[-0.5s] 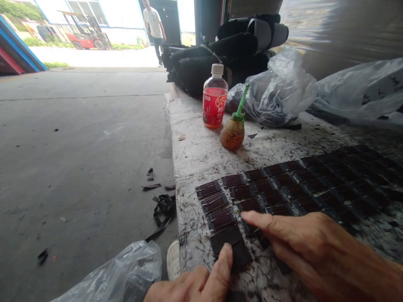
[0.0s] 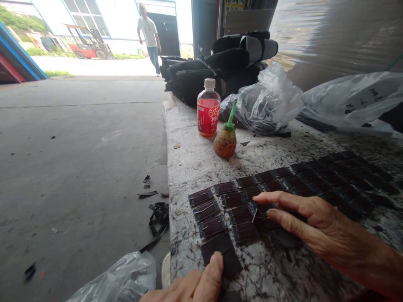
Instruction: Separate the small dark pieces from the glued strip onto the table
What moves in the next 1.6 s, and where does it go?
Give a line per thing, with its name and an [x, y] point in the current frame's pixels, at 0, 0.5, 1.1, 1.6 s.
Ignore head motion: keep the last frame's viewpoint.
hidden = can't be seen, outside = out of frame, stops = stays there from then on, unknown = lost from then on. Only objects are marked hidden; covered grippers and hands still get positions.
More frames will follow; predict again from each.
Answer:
small dark fabric pieces: hidden [247, 249] [248, 227] [242, 225]

